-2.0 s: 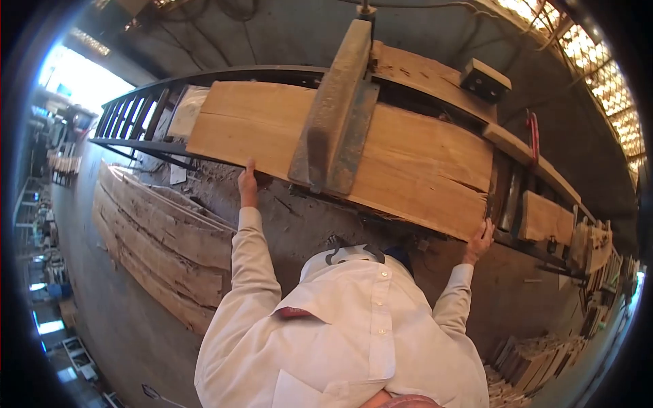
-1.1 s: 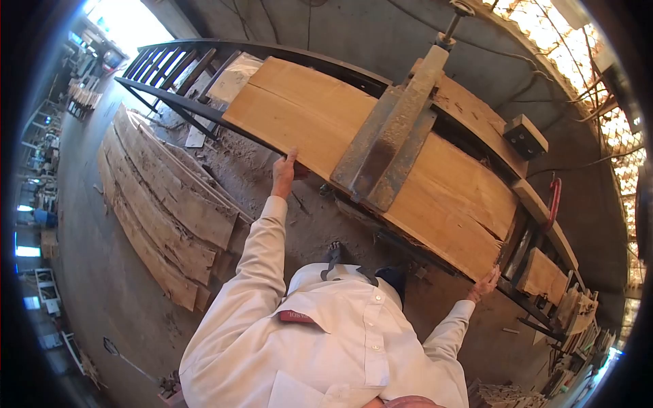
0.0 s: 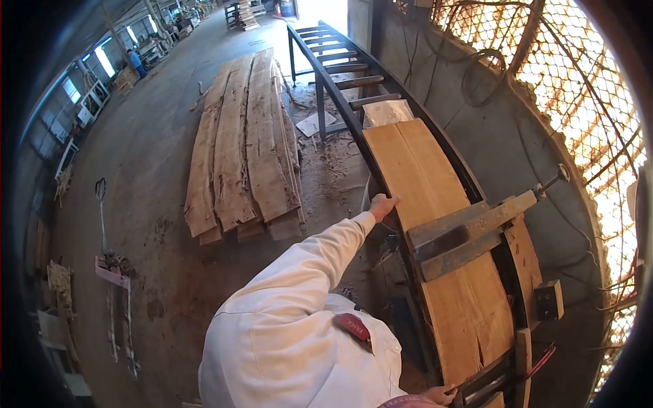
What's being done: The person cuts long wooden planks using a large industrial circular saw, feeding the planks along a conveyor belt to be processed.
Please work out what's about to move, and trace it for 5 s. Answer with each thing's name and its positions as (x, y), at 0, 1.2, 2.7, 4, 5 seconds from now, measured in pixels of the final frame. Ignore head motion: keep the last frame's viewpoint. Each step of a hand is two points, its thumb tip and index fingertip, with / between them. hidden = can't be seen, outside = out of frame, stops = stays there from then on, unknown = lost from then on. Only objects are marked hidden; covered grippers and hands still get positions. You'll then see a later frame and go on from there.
wide wooden plank: (446, 235) (447, 248) (414, 271) (414, 280) (392, 263)
long thin bark strip: hidden hidden (372, 275) (363, 292) (397, 222)
left hand: (400, 196)/(392, 203) (404, 202)/(403, 208) (375, 194)/(372, 202) (368, 197)/(370, 202) (436, 154)/(410, 154)
right hand: (455, 386)/(456, 392) (449, 340)/(450, 333) (423, 406)/(421, 396) outside outside

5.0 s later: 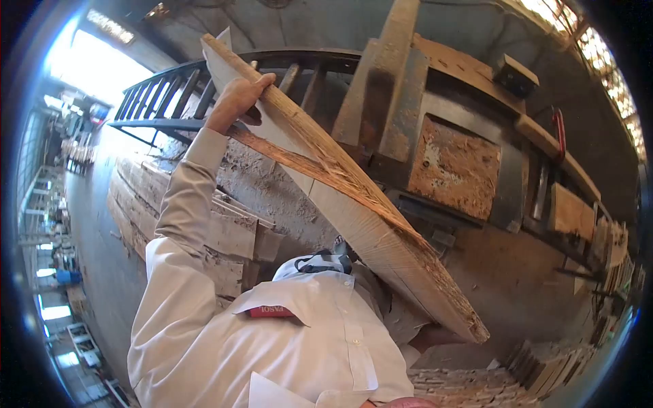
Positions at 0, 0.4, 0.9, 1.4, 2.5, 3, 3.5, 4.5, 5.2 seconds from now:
wide wooden plank: (345, 202) (351, 215) hidden hidden hidden hidden (334, 185) (353, 169) (408, 140)
long thin bark strip: (306, 166) (315, 174) (272, 114) hidden (258, 323) hidden hidden hidden hidden
left hand: (271, 74)/(255, 102) (315, 170)/(288, 140) (313, 156)/(296, 135) outside (266, 320)/(270, 323) (231, 235)/(240, 232) (274, 163)/(285, 163) (289, 185)/(293, 194) (299, 148)/(307, 155)
right hand: (469, 332)/(475, 326) (459, 345)/(463, 329) unknown

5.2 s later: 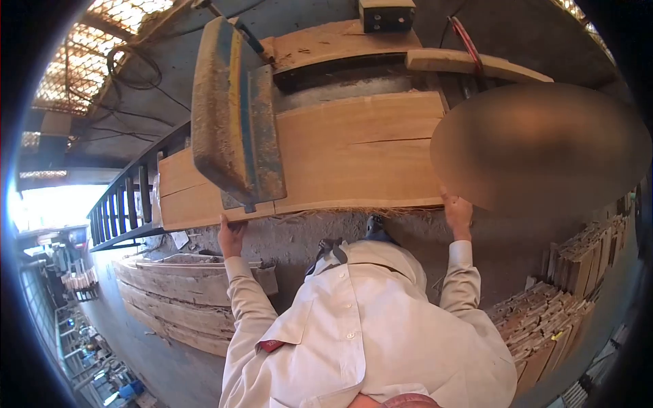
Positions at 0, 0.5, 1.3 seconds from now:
wide wooden plank: (291, 163) (302, 150) (307, 144)
left hand: (220, 216)/(232, 214) (223, 211)/(229, 208) (221, 207)/(224, 200)
right hand: (443, 188)/(459, 176) (440, 171)/(456, 158) (440, 166)/(454, 153)

